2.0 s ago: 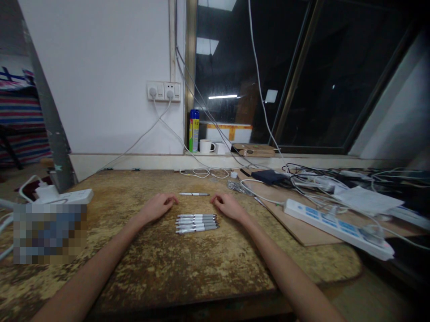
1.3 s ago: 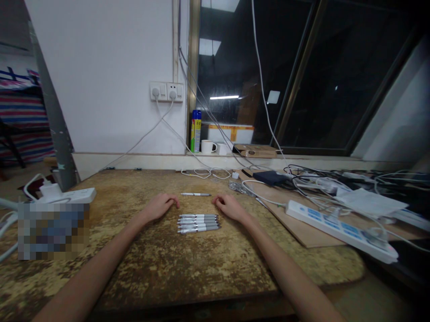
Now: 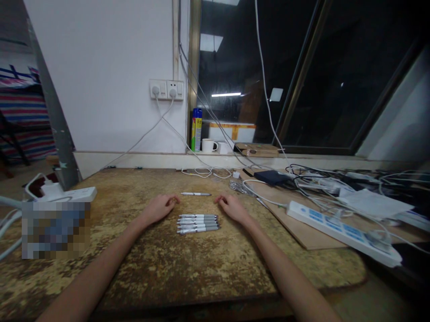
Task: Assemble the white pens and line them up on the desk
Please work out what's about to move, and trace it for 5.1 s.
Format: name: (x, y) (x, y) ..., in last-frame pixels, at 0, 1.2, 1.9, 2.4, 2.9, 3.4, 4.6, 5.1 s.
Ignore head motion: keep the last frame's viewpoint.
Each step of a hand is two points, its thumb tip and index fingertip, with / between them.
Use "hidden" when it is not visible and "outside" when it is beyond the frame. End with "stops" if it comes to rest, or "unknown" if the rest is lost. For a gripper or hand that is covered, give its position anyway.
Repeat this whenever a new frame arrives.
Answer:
white pen with gray grip: (196, 194) (192, 193) (194, 197) (196, 198) (196, 197) (196, 197) (185, 195) (187, 194)
gray pen grip section: hidden hidden hidden hidden (205, 197) (207, 197) (216, 190) (208, 199)
left hand: (175, 201)/(179, 204) (178, 202)/(184, 201) (186, 201)/(193, 200) (195, 200)/(194, 201) (195, 200)/(196, 200) (195, 200)/(196, 203) (190, 195)/(193, 194) (192, 196)/(197, 187)
right hand: (221, 201)/(215, 203) (202, 194)/(203, 195) (200, 197)/(200, 204) (201, 197)/(200, 203) (199, 199)/(199, 195) (201, 196)/(199, 198) (214, 186)/(212, 187) (207, 189)/(206, 198)

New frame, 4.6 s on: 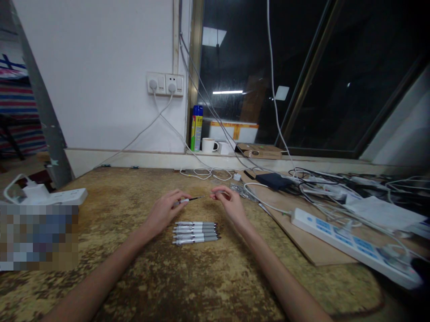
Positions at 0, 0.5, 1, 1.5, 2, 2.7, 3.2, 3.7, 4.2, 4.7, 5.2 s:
white pen with gray grip: (183, 201) (184, 201) (175, 196) (177, 199) (180, 199) (180, 197) (181, 195) (181, 195) (180, 195) (181, 195) (185, 204)
thin black ink refill: (193, 199) (199, 198) (203, 191) (202, 188) (205, 188) (204, 190) (205, 188) (206, 189) (206, 188) (204, 192) (199, 200)
gray pen grip section: (216, 196) (208, 206) (210, 204) (212, 201) (214, 199) hidden hidden (216, 202) hidden hidden hidden
left hand: (188, 202)/(192, 200) (190, 204)/(196, 193) (180, 198)/(183, 195) (178, 203)/(184, 197) (181, 202)/(187, 199) (181, 200)/(188, 196) (181, 197)/(186, 195) (180, 197)/(185, 195) (181, 195)/(187, 194) (181, 195)/(187, 194) (190, 205)/(194, 201)
right hand: (215, 192)/(212, 192) (207, 195)/(206, 205) (213, 192)/(211, 192) (213, 192)/(210, 192) (219, 186)/(211, 197) (213, 192)/(210, 191) (214, 190)/(211, 193) (218, 187)/(211, 198) (216, 190)/(212, 195) (214, 194)/(211, 194) (205, 200)/(202, 201)

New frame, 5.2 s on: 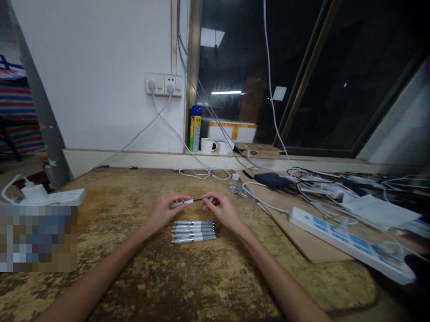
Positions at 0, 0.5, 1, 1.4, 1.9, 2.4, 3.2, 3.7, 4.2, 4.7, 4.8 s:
gray pen grip section: hidden (206, 208) (213, 192) (212, 192) (204, 202) (202, 205) hidden hidden hidden hidden hidden
left hand: (189, 204)/(192, 200) (190, 204)/(194, 200) (186, 200)/(190, 196) (187, 201)/(191, 198) (191, 205)/(195, 202) (192, 206)/(196, 203) (191, 207)/(194, 203) (192, 206)/(195, 203) (192, 206)/(196, 205) (191, 207)/(188, 196) (190, 203)/(185, 195)
right hand: (203, 199)/(201, 201) (205, 196)/(202, 207) (214, 189)/(211, 187) (210, 192)/(209, 189) (201, 201)/(199, 199) (202, 200)/(199, 199) (201, 200)/(197, 201) (200, 202)/(197, 199) (201, 200)/(196, 202) (198, 204)/(196, 204) (196, 205)/(197, 204)

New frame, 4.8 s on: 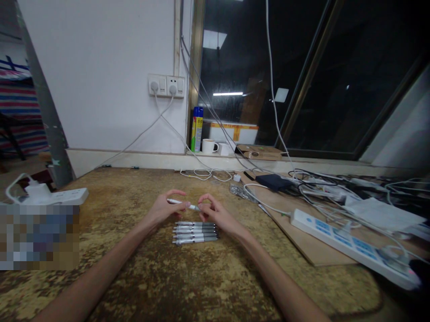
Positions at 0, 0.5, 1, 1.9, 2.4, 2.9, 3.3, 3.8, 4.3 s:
white pen with gray grip: (189, 206) (186, 220) (217, 203) (218, 201) (219, 200) (221, 199) (219, 200) (217, 198) (197, 205)
left hand: (191, 204)/(186, 196) (197, 209)/(196, 217) (183, 197)/(186, 205) (183, 199)/(186, 208) (183, 200)/(185, 209) (183, 201)/(185, 210) (183, 202)/(186, 209) (189, 200)/(191, 190) (189, 201)/(189, 203)
right hand: (198, 205)/(198, 205) (196, 202)/(194, 202) (230, 183)/(225, 187) (233, 183)/(230, 185) (236, 182)/(233, 184) (238, 181)/(234, 183) (236, 183)/(233, 183) (214, 188)/(214, 186) (206, 201)/(207, 209)

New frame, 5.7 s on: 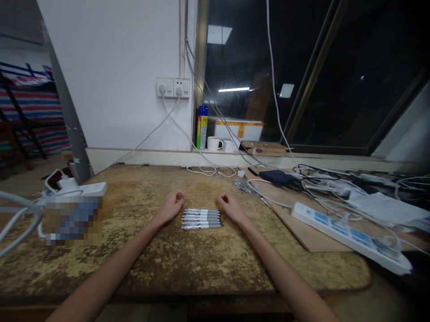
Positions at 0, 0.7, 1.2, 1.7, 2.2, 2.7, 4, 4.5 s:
white pen with gray grip: (202, 214) (200, 213) (200, 197) (200, 191) stops
white pen with gray grip: (202, 210) (200, 209) (200, 194) (200, 189) stops
bunch of white pens: (202, 222) (200, 221) (200, 202) (200, 196) stops
left hand: (184, 198)/(185, 198) (186, 204)/(185, 196) (187, 188)/(189, 185) (186, 183)/(189, 181) (182, 188)/(182, 187) (174, 198)/(169, 199) (177, 199)/(173, 201) (180, 198)/(173, 201)
right hand: (218, 198)/(219, 204) (213, 208)/(210, 199) (213, 192)/(209, 185) (210, 183)/(209, 180) (223, 191)/(218, 189) (231, 198)/(227, 202) stops

